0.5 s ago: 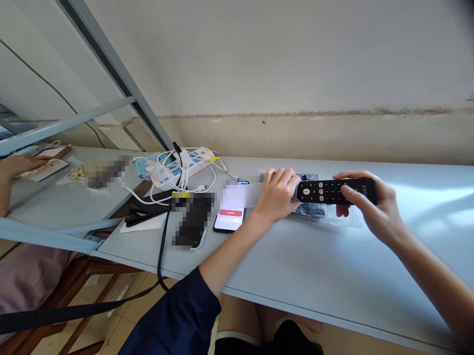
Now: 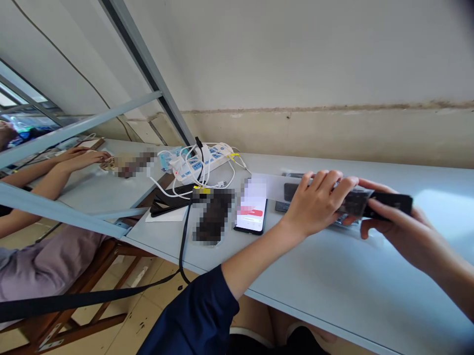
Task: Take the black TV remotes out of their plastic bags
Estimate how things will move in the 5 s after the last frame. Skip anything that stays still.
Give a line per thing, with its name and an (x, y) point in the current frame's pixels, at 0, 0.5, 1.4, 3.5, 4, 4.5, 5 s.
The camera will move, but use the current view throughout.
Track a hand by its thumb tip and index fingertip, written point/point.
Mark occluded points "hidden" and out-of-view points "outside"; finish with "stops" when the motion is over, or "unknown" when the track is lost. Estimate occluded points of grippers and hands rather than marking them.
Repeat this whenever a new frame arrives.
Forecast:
black TV remote: (350, 200) (358, 191) (337, 219) (320, 235) (321, 230) (320, 228) (319, 221)
clear plastic bag: (311, 193) (339, 189) (366, 222) (340, 237) (339, 231) (340, 231) (337, 226)
black TV remote in plastic bag: (328, 213) (328, 213) (328, 213) (328, 213) (328, 213) (314, 205) (316, 205)
left hand: (343, 199)/(345, 185) (343, 195)/(343, 174) (373, 220)/(387, 207) (365, 264)/(404, 275) (399, 261)/(394, 273) (369, 214)/(342, 188) (343, 204)/(311, 182)
right hand: (374, 198)/(350, 182) (401, 185)/(360, 179) (372, 213)/(381, 219) unknown

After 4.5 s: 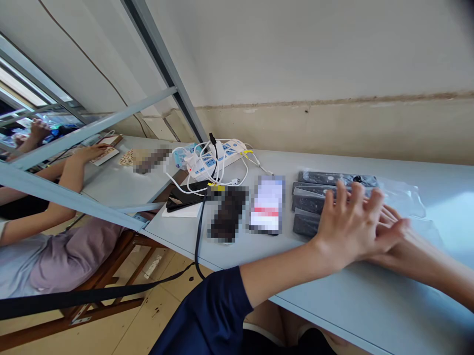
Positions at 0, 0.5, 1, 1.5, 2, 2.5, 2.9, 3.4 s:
black TV remote: (342, 232) (341, 224) (351, 228) (351, 230) (353, 234) (352, 235) (350, 243) (352, 248)
clear plastic bag: (367, 237) (363, 231) (377, 240) (376, 241) (382, 249) (385, 254) (379, 270) (380, 274)
black TV remote in plastic bag: (337, 207) (339, 207) (349, 209) (348, 211) (354, 213) (360, 215) (375, 230) (373, 226)
black TV remote in plastic bag: (333, 192) (339, 192) (349, 194) (348, 196) (356, 199) (365, 201) (395, 223) (390, 217)
black TV remote in plastic bag: (338, 179) (338, 179) (347, 180) (346, 179) (352, 179) (359, 183) (381, 196) (381, 194)
left hand: (406, 220)/(370, 189) (371, 207)/(331, 181) (369, 202)/(335, 180) (362, 207)/(335, 181) (367, 210)/(344, 185) (367, 213)/(351, 185) (375, 221)/(370, 198) (364, 193)/(351, 172)
right hand: (346, 243)/(333, 209) (341, 240)/(331, 203) (356, 226)/(350, 189) (371, 211)/(364, 185) (375, 205)/(365, 183) (380, 208)/(374, 195) (394, 202)/(407, 210) (357, 235)/(346, 199)

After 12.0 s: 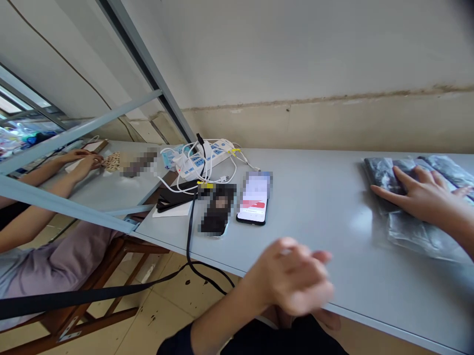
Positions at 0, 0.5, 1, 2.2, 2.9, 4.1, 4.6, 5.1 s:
black TV remote: hidden (398, 181) (376, 185) (338, 196) (333, 183) (336, 187) (335, 180) (335, 182)
clear plastic bag: hidden (412, 204) (397, 209) (353, 201) (347, 179) (351, 185) (351, 178) (351, 180)
left hand: (315, 258)/(310, 286) (347, 200)/(352, 225) (347, 205)/(351, 200) (335, 202)/(342, 189) (338, 194)/(320, 180) (340, 196)/(331, 178) (337, 190)/(329, 172) (329, 190)/(330, 173)

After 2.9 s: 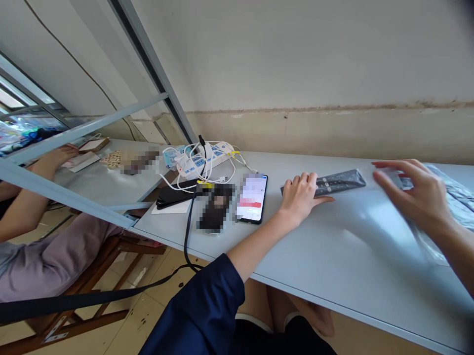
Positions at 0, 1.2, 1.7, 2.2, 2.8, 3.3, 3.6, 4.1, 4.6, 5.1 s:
black TV remote: (324, 185) (327, 189) (326, 183) (327, 185) (323, 183) (323, 177) (327, 178) (390, 163) (450, 159) (400, 170)
clear plastic bag: (337, 182) (341, 188) (341, 181) (340, 183) (338, 182) (338, 178) (338, 178) (343, 169) (330, 188) (336, 191)
left hand: (329, 196)/(313, 183) (331, 198)/(323, 181) (328, 192)/(322, 176) (321, 192)/(323, 177) (310, 186)/(320, 175) (309, 182)/(320, 168) (311, 183)/(323, 169) (299, 177)/(311, 168) (301, 186)/(310, 187) (317, 182)/(305, 188)
right hand: (375, 172)/(372, 169) (349, 181)/(345, 189) (371, 167)/(354, 177) (353, 183)/(349, 180) (366, 174)/(353, 177) (370, 178)/(364, 184) (360, 189)/(366, 194) (441, 151)/(419, 158) outside/(463, 145) (398, 177)/(401, 166)

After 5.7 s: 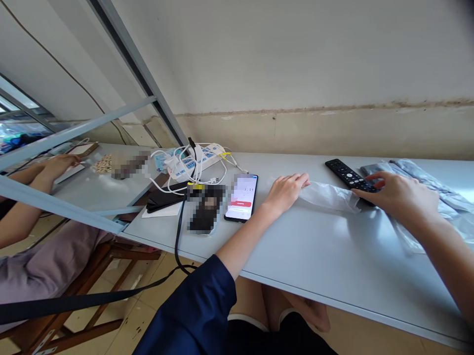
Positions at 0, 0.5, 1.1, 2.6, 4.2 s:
clear plastic bag: (318, 194) (317, 193) (311, 189) (307, 182) (317, 187)
black TV remote in plastic bag: (385, 182) (385, 182) (385, 182) (396, 188) (316, 178)
left hand: (306, 183)/(304, 189) (310, 190)/(302, 183) (290, 188)/(303, 180) (306, 190)/(305, 184) (315, 187)/(300, 173)
right hand: (351, 190)/(365, 184) (338, 182)/(331, 180) (324, 198)/(315, 195) (369, 191)/(394, 193) (358, 168)/(345, 175)

